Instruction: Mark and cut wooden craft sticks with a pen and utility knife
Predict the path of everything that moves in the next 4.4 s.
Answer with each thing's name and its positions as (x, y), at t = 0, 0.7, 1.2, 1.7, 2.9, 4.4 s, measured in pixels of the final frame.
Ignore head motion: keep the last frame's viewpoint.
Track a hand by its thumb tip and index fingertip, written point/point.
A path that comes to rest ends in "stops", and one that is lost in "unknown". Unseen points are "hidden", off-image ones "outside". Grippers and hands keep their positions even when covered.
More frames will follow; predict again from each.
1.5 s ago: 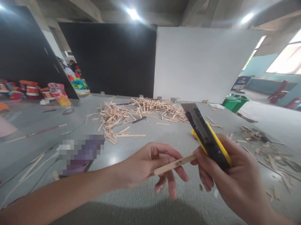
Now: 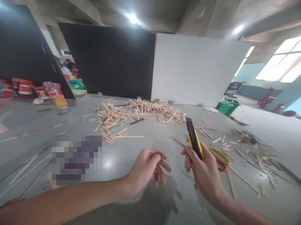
yellow and black utility knife: (194, 141) (181, 156) (183, 152) (182, 155) (182, 164) (198, 184)
wooden craft stick: (178, 141) (165, 160) (169, 155) (168, 157) (160, 153) (167, 158)
left hand: (164, 155)/(167, 160) (170, 161)/(169, 169) (165, 155)/(167, 172) (170, 164)/(167, 167) (162, 156)/(165, 155) (169, 162)/(172, 166)
right hand: (185, 145)/(186, 150) (174, 160)/(176, 164) (177, 159)/(178, 163) (176, 162)/(178, 164) (189, 170)/(181, 149) (178, 173)/(174, 165)

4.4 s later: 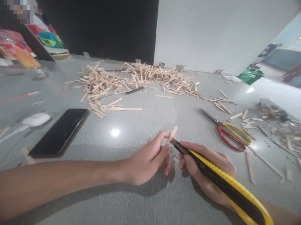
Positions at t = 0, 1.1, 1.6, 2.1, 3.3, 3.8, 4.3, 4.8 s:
yellow and black utility knife: (217, 177) (218, 169) (222, 172) (224, 174) (219, 169) (219, 171) (218, 175) (226, 173)
wooden craft stick: (171, 137) (169, 136) (169, 134) (178, 150) (177, 151) (176, 149) (174, 152) (176, 144)
left hand: (174, 144)/(176, 148) (171, 146)/(174, 147) (171, 143)/(175, 143) (173, 155)/(179, 153) (168, 155)/(170, 158) (168, 151)/(170, 156) (162, 154)/(168, 159) (160, 148)/(166, 152)
right hand: (184, 157)/(180, 148) (183, 148)/(175, 144) (188, 150)/(181, 142) (188, 145)/(184, 140) (183, 143)/(182, 144) (184, 146)/(182, 146) (181, 151)/(180, 149) (188, 142)/(188, 142)

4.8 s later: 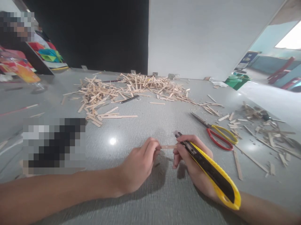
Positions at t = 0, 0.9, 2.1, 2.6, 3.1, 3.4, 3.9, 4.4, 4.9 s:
yellow and black utility knife: (209, 169) (191, 181) (198, 177) (196, 179) (201, 185) (198, 188) (186, 193) (186, 186) (191, 185)
wooden craft stick: (167, 147) (154, 142) (161, 144) stops
left hand: (154, 151)/(159, 156) (166, 147)/(167, 146) (169, 153)/(167, 149) (168, 153)/(167, 152) (168, 154)/(167, 156) (168, 155)/(168, 153) (165, 153)/(168, 151) (168, 154)/(170, 149) (168, 154)/(168, 151)
right hand: (177, 144)/(177, 144) (173, 160)/(168, 154) (173, 161)/(171, 154) (172, 161)/(169, 155) (171, 161)/(167, 157) (173, 163)/(169, 157) (176, 169)/(169, 160) (174, 164)/(170, 156) (173, 164)/(169, 156)

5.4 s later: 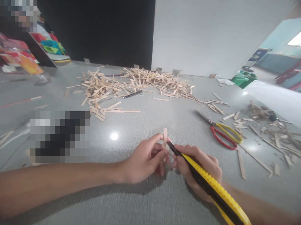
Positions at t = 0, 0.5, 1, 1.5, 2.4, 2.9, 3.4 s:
yellow and black utility knife: (207, 182) (214, 179) (212, 168) (210, 153) (219, 172) (190, 169) (157, 154)
wooden craft stick: (165, 140) (166, 140) (164, 138) (165, 139) (174, 141) (171, 138) (174, 140)
left hand: (172, 149)/(172, 147) (171, 146)/(173, 146) (171, 143)/(173, 141) (171, 144)/(173, 142) (172, 146)/(172, 155) (167, 140)/(164, 142) (170, 131)/(160, 140)
right hand: (177, 158)/(174, 151) (178, 155)/(175, 151) (179, 151)/(176, 148) (183, 143)/(176, 143) (180, 144)/(175, 137) (183, 147)/(173, 131) (219, 132)/(218, 137)

